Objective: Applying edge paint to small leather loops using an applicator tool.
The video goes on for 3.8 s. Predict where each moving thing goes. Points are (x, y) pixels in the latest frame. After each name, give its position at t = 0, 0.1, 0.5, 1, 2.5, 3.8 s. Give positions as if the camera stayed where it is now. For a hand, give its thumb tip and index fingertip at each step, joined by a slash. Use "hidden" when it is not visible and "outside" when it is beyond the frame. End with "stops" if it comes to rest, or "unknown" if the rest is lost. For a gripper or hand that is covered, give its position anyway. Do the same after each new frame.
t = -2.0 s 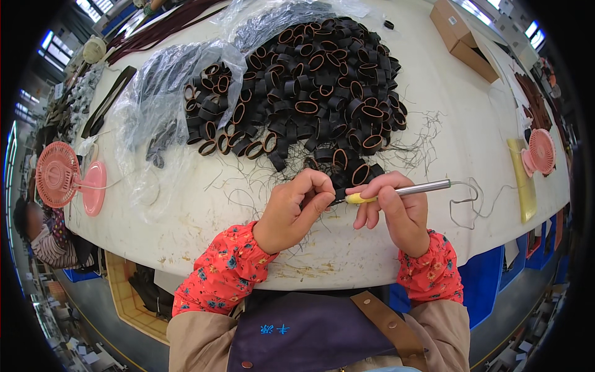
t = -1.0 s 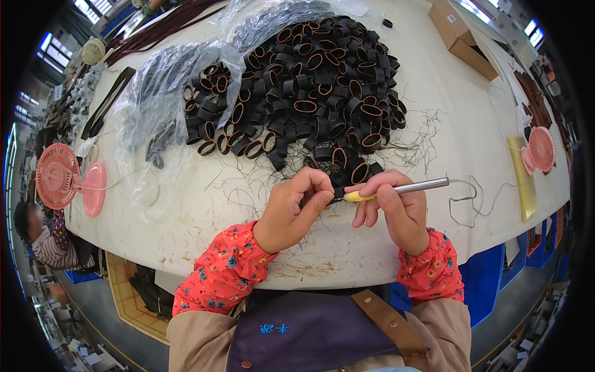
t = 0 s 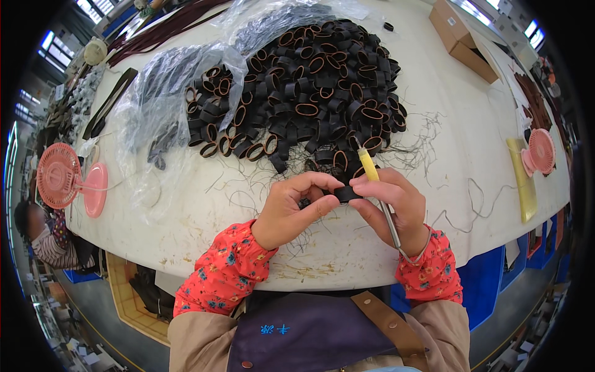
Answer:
metal pen tool with yellow tip: (381, 197) (381, 198) (379, 201) (395, 195) (387, 197) (373, 191)
small black leather loop: (346, 193) (344, 195) (343, 202) (331, 199) (331, 200) (342, 189)
left hand: (333, 200)/(337, 184) (332, 201)/(337, 188) (328, 195)/(332, 190) (319, 187)/(318, 182) (322, 189)/(320, 182) (337, 209)/(334, 198)
right hand: (354, 199)/(360, 185) (353, 202)/(360, 187) (351, 211)/(359, 191) (395, 193)/(371, 189) (379, 195)/(358, 197) (353, 200)/(358, 186)

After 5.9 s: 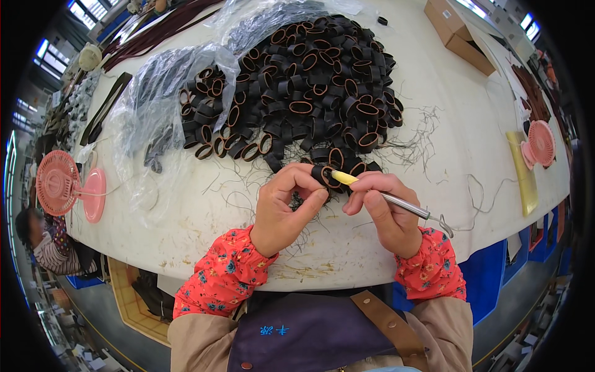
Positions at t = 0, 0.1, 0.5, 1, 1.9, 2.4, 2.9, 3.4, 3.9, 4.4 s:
metal pen tool with yellow tip: (381, 195) (381, 195) (392, 195) (380, 174) (381, 176) (374, 180) (377, 178) (369, 187) stops
small black leather loop: (324, 176) (325, 176) (322, 173) (344, 177) hidden hidden hidden hidden hidden hidden
small black leather loop: hidden hidden hidden hidden hidden (333, 182) (336, 180) (343, 192) (342, 193) (336, 193)
left hand: (320, 195)/(320, 191) (322, 194)/(320, 191) (318, 190)/(315, 186) (313, 185)/(315, 165) (321, 204)/(329, 178) (326, 193)/(329, 175) (313, 179)/(316, 162) (327, 197)/(334, 173) (322, 198)/(329, 186) (325, 193)/(325, 186)
right hand: (367, 195)/(354, 186) (367, 195)/(354, 186) (379, 195)/(368, 184) (356, 186)/(361, 166) (364, 182)/(360, 172) (354, 192)/(355, 176) (353, 190)/(358, 175) (344, 202)/(349, 184) (345, 201)/(349, 183) (348, 205)/(350, 176)

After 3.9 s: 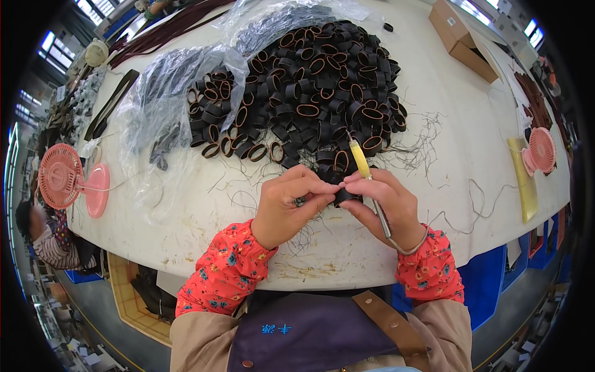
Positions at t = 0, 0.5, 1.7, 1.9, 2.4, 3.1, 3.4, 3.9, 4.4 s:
metal pen tool with yellow tip: (372, 189) (373, 188) (398, 184) (397, 185) (371, 188) (375, 193) (396, 187) (391, 189) hidden
small black leather loop: (346, 194) (340, 194) (338, 199) (338, 199) (341, 196) (343, 197) (332, 194) stops
left hand: (326, 198)/(334, 187) (330, 194)/(330, 188) (330, 196)/(330, 191) (329, 195)/(329, 191) (324, 188)/(328, 183) (328, 189)/(331, 185) (321, 184)/(321, 181) (324, 189)/(324, 184) (324, 189)/(323, 184)
right hand: (349, 202)/(353, 184) (353, 205)/(355, 177) (389, 183)/(370, 188) (389, 183)/(369, 187) (351, 200)/(354, 176) (350, 206)/(355, 186) (393, 185)/(373, 176) (383, 185)/(365, 188) unknown

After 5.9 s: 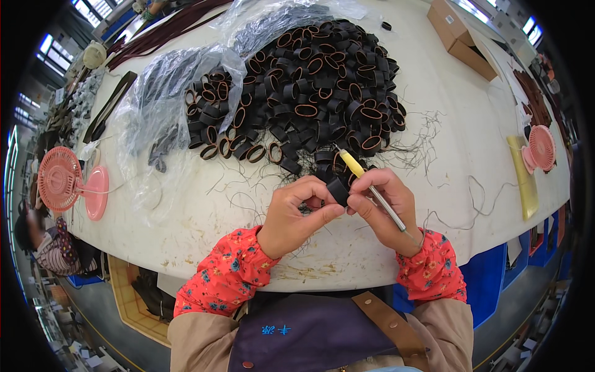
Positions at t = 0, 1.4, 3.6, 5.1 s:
metal pen tool with yellow tip: (372, 189) (371, 188) (395, 195) (372, 194)
small black leather loop: (338, 192) (338, 189) (328, 182) (340, 193)
left hand: (337, 210)/(331, 205) (331, 205)/(328, 201) (323, 200)/(319, 197) (336, 210)/(331, 202)
right hand: (352, 199)/(357, 185) (353, 203)/(354, 181) (385, 193)/(369, 187) (353, 202)/(358, 192)

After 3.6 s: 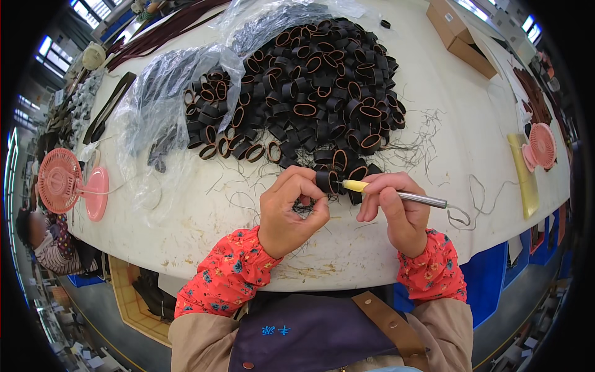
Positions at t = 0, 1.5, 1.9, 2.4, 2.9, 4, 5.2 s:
metal pen tool with yellow tip: (394, 193) (371, 192) (370, 194) (375, 185) (406, 183) (407, 183) (377, 178)
small black leather loop: (327, 181) (339, 192) (338, 193) (344, 192) (328, 177) (330, 178) (358, 188)
left hand: (322, 199)/(318, 196) (335, 209)/(330, 201) (335, 206)/(331, 202) (335, 205)/(332, 201) (323, 194)/(317, 190) (323, 194)/(318, 192) (341, 207)/(340, 181)
right hand: (384, 191)/(368, 186) (352, 201)/(357, 191) (352, 201)/(355, 192) (363, 193)/(362, 180) (405, 177)/(385, 170) (405, 181)/(387, 172) (357, 189)/(360, 169)

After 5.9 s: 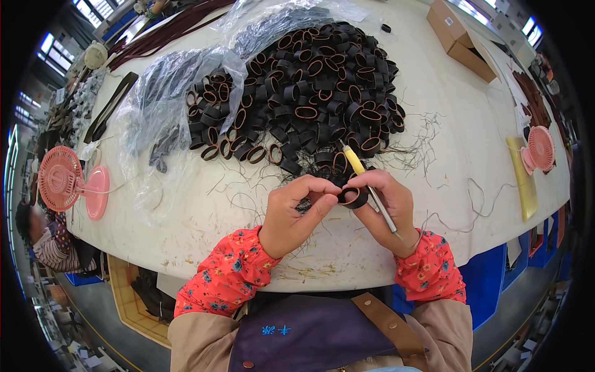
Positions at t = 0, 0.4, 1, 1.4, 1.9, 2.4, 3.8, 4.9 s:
metal pen tool with yellow tip: (370, 188) (369, 189) (361, 197) (358, 197) (372, 187) (367, 191) (393, 177) (374, 186)
small black leather loop: (352, 197) (353, 201) (345, 207) (341, 208) (352, 196) (347, 203) (357, 181) hidden
left hand: (331, 203)/(335, 188) (334, 201)/(344, 195) (335, 203)/(335, 201) (327, 203)/(327, 198) (318, 188)/(318, 174) (338, 214)/(336, 209) (271, 150)/(257, 125) (332, 209)/(332, 198)
right hand: (351, 196)/(353, 179) (353, 200)/(354, 185) (350, 204)/(345, 191) (353, 205)/(344, 192) (357, 195)/(355, 178) (351, 199)/(350, 185) (384, 179)/(375, 165) (349, 201)/(357, 180)

